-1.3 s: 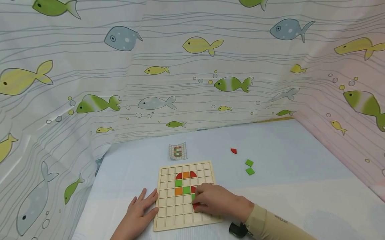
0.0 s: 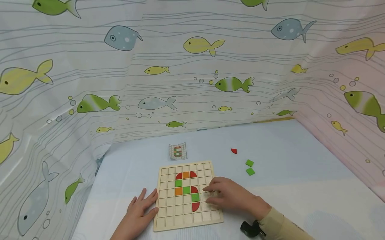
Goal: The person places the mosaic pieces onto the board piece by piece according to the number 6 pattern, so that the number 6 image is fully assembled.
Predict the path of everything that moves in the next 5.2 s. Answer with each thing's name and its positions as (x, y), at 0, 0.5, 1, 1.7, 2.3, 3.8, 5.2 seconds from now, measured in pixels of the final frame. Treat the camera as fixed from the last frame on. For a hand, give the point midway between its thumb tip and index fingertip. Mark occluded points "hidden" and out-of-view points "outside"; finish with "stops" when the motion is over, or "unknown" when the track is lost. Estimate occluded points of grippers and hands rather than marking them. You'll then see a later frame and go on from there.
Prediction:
green square mosaic piece: (250, 171) (250, 171) (250, 171) (251, 171) (250, 173) (210, 187) (187, 208)
right hand: (201, 198) (222, 185) (239, 176) (246, 174) (247, 176) (206, 190) (183, 211)

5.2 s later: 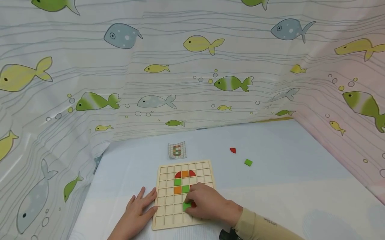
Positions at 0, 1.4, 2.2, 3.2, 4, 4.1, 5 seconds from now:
red quarter-circle mosaic piece: (233, 150) (233, 150) (233, 150) (233, 150) (232, 148) (232, 149) (219, 154)
right hand: (182, 210) (181, 209) (206, 176) (231, 149) (230, 152) (229, 152) (216, 157)

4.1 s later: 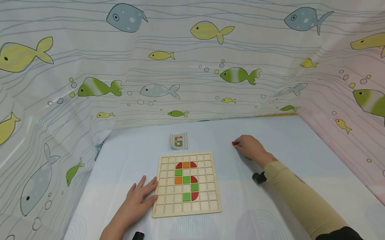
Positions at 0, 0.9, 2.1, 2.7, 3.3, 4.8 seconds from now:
red quarter-circle mosaic piece: (235, 143) (222, 148) (190, 177) (178, 195) stops
right hand: (232, 147) (219, 151) (186, 181) (174, 199) (173, 202) (219, 162)

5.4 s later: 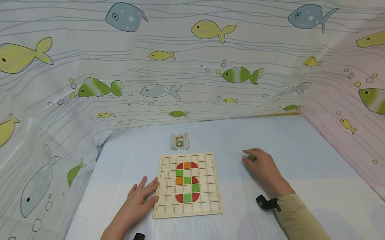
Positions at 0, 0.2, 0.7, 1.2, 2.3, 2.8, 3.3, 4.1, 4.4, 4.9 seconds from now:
green square mosaic piece: (251, 157) (252, 156) (252, 157) (250, 156) (222, 161) (209, 169) (199, 173) (182, 188) (179, 190) (178, 191)
right hand: (240, 157) (245, 157) (248, 159) (247, 158) (218, 163) (205, 170) (194, 177) (177, 190) (174, 192) (173, 194)

